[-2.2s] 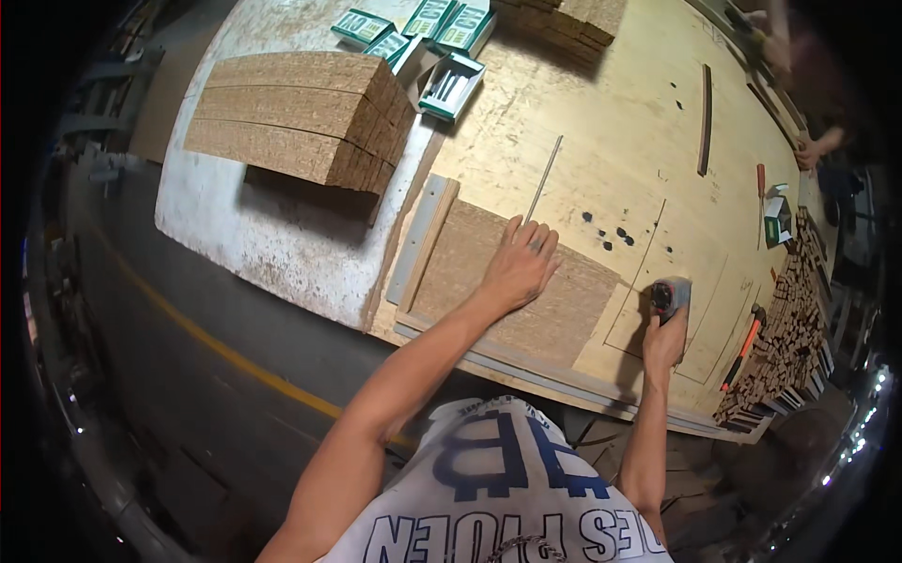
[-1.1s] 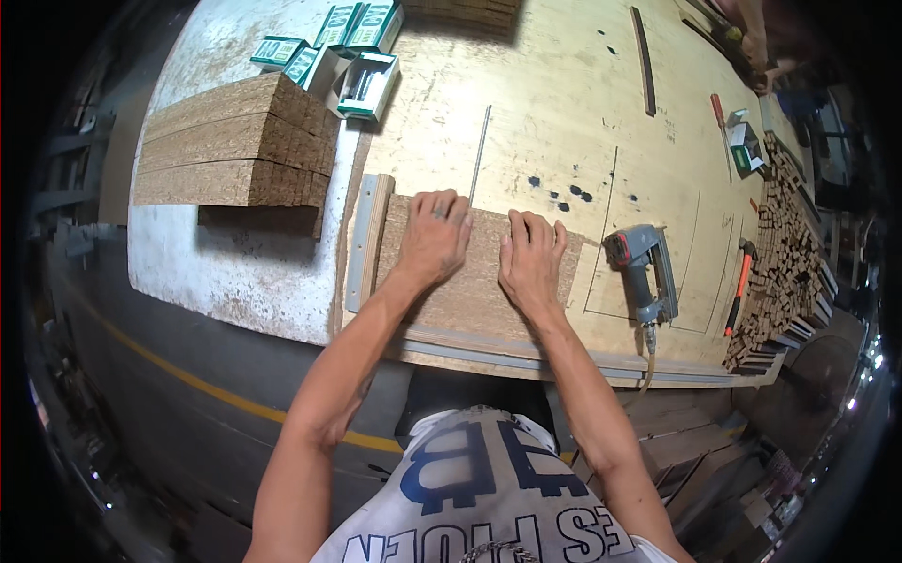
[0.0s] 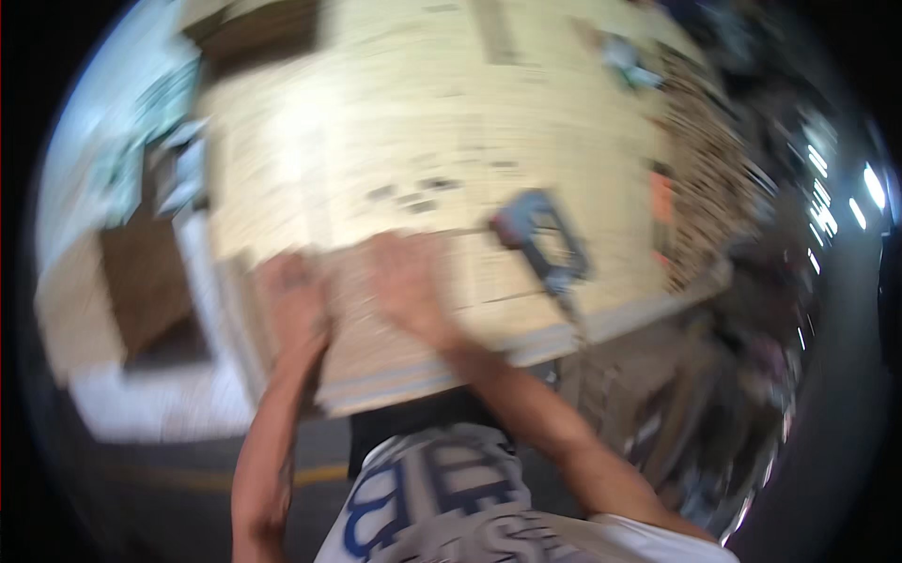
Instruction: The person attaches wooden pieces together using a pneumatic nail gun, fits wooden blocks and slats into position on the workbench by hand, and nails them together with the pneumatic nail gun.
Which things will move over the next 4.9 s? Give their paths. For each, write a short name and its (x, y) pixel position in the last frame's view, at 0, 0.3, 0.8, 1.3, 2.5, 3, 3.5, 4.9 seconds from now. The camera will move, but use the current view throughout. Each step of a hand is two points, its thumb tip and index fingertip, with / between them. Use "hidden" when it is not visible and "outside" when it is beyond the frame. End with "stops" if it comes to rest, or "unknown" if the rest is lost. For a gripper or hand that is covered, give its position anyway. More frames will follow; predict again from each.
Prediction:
grey pneumatic nail gun: (540, 239) (540, 239) (540, 239) (526, 217) (413, 262) (431, 264) (425, 265) (413, 292)
left hand: (320, 281)/(299, 261) (301, 271)/(278, 254) (311, 285)/(298, 258) (312, 280)/(303, 261) (304, 284)/(300, 263) (311, 282)/(301, 258) stops
right hand: (371, 280)/(373, 243) (348, 282)/(360, 247) (367, 283)/(372, 252) (527, 244)/(559, 215) (420, 295)/(404, 258) (449, 308)/(431, 270) (440, 315)/(426, 272) (433, 324)/(401, 279)

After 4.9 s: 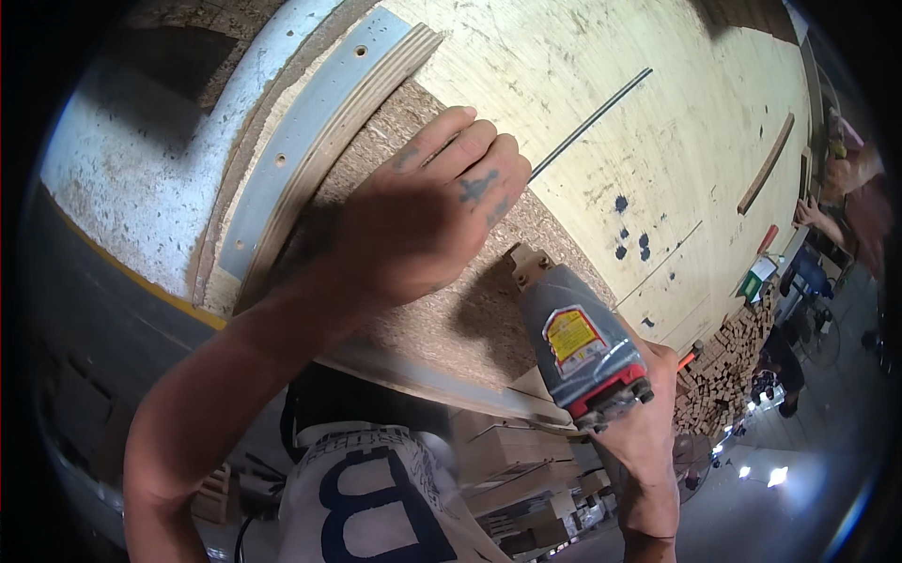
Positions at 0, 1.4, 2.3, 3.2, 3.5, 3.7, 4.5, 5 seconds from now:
grey pneumatic nail gun: (574, 336) (572, 362) (553, 359) (571, 340) (542, 376) (541, 368) (553, 382) (559, 375)
right hand: (571, 393)/(591, 324) (562, 405)/(577, 373) (541, 412)/(562, 374) (557, 405)/(591, 349) (534, 420)/(554, 368) (532, 408)/(551, 355) (527, 428)/(550, 371) (532, 426)/(557, 383)

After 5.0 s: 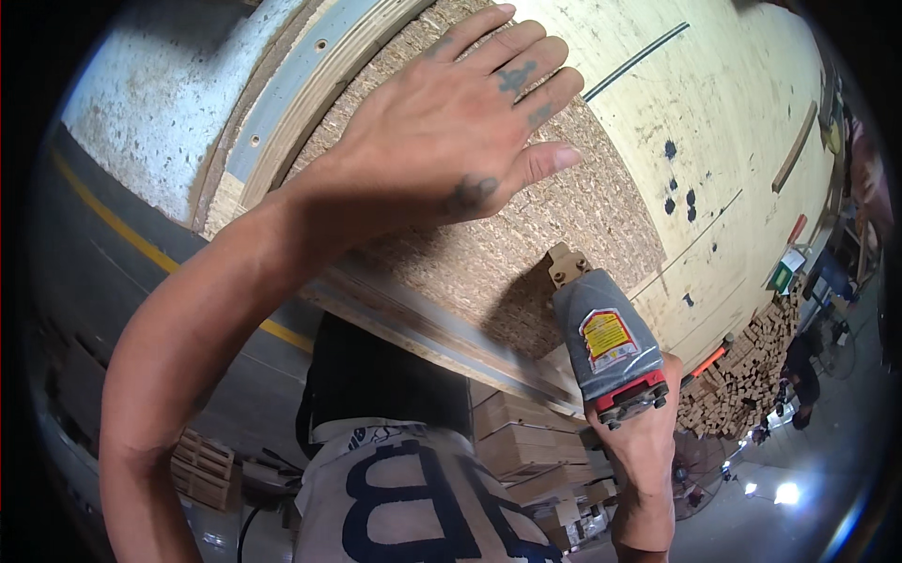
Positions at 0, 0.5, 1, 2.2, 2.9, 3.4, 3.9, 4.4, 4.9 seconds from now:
grey pneumatic nail gun: (605, 336) (603, 334) (598, 338) (552, 350) (557, 349) (549, 349) (580, 334) (547, 354) (560, 367)
right hand: (573, 398)/(602, 347) (581, 386)/(606, 332) (579, 398)/(609, 324) (547, 392)/(566, 343) (551, 391)/(568, 348) (548, 394)/(566, 345) (562, 389)/(591, 322) (539, 399)/(562, 345) (556, 402)/(573, 361)

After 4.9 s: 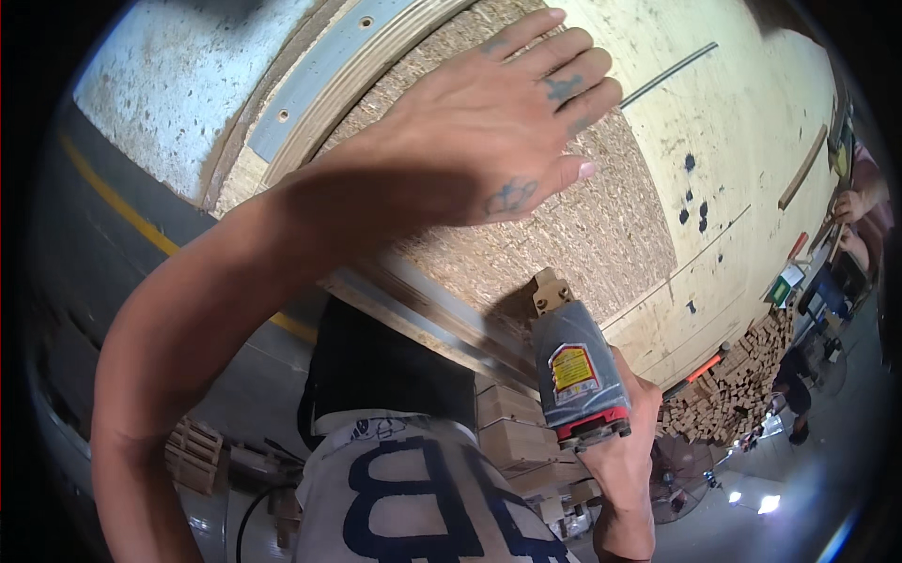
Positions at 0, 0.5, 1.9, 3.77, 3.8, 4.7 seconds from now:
grey pneumatic nail gun: (574, 365) (555, 371) (531, 372) (520, 385) stops
left hand: (570, 131)/(635, 82) (593, 152)/(639, 62) unknown
right hand: (568, 399)/(586, 359) (539, 421)/(567, 359) (518, 426)/(556, 356) (501, 447)/(547, 352) (501, 447)/(548, 352) (524, 435)/(547, 338)

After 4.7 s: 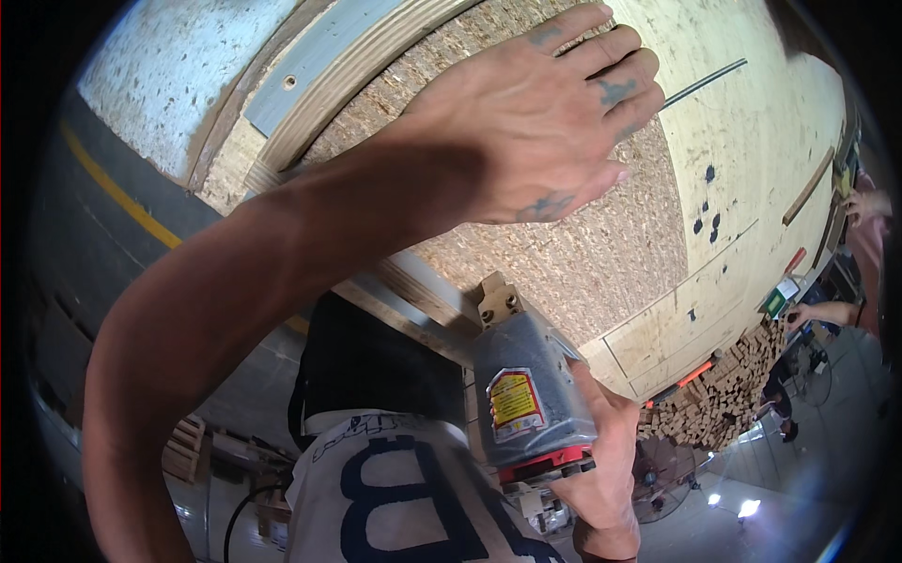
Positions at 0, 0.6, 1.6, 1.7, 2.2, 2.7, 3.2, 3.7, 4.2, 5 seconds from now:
grey pneumatic nail gun: (524, 393) (518, 389) (516, 388) (518, 388) (520, 388) (519, 388) (526, 387) (523, 387) (544, 374) (502, 381)
right hand: (529, 445)/(559, 347) (504, 451)/(551, 360) (523, 447)/(553, 347) (515, 446)/(551, 354) (504, 445)/(551, 358) (514, 446)/(552, 355) (505, 454)/(558, 355) (519, 446)/(556, 358) (531, 422)/(558, 373) (528, 447)/(544, 358)

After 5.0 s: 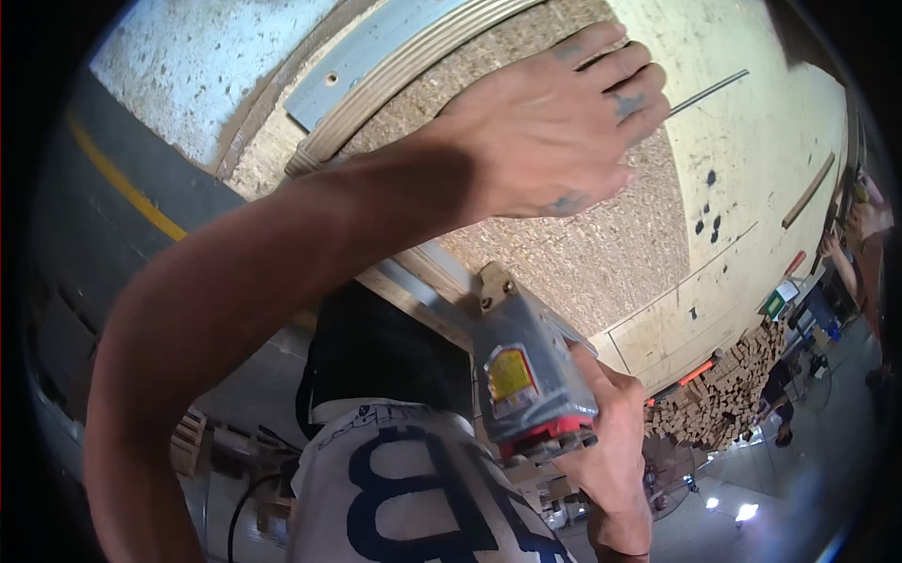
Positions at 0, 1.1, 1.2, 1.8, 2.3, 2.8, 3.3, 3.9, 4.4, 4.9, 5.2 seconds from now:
grey pneumatic nail gun: (523, 370) (673, 390) stops
particleboard slat: (655, 149) (655, 149) (655, 149) (674, 157) (672, 153) (673, 151) (673, 151) hidden hidden hidden hidden
particleboard slat: (626, 203) (626, 203) (626, 203) (626, 203) (626, 203) (625, 220) (644, 214) (703, 163) (688, 142) (687, 141) (712, 153)
left hand: (628, 160)/(651, 92) (548, 101)/(566, 32) (555, 106)/(570, 35) (591, 81)/(663, 49) (570, 122)/(631, 75) (549, 150)/(597, 91) (556, 150)/(594, 102) (637, 125)/(682, 117) (641, 109)/(661, 102) (643, 93)/(664, 97) (660, 81)/(708, 82)
right hand: (543, 436)/(563, 350) (627, 326)/(659, 311) (630, 301)/(660, 286) (667, 247)/(708, 238) (623, 271)/(667, 263) (626, 265)/(657, 263) (628, 267)/(654, 240) (665, 259)/(719, 228) (663, 255)/(715, 216) (659, 255)/(711, 211) (662, 259)/(726, 223)

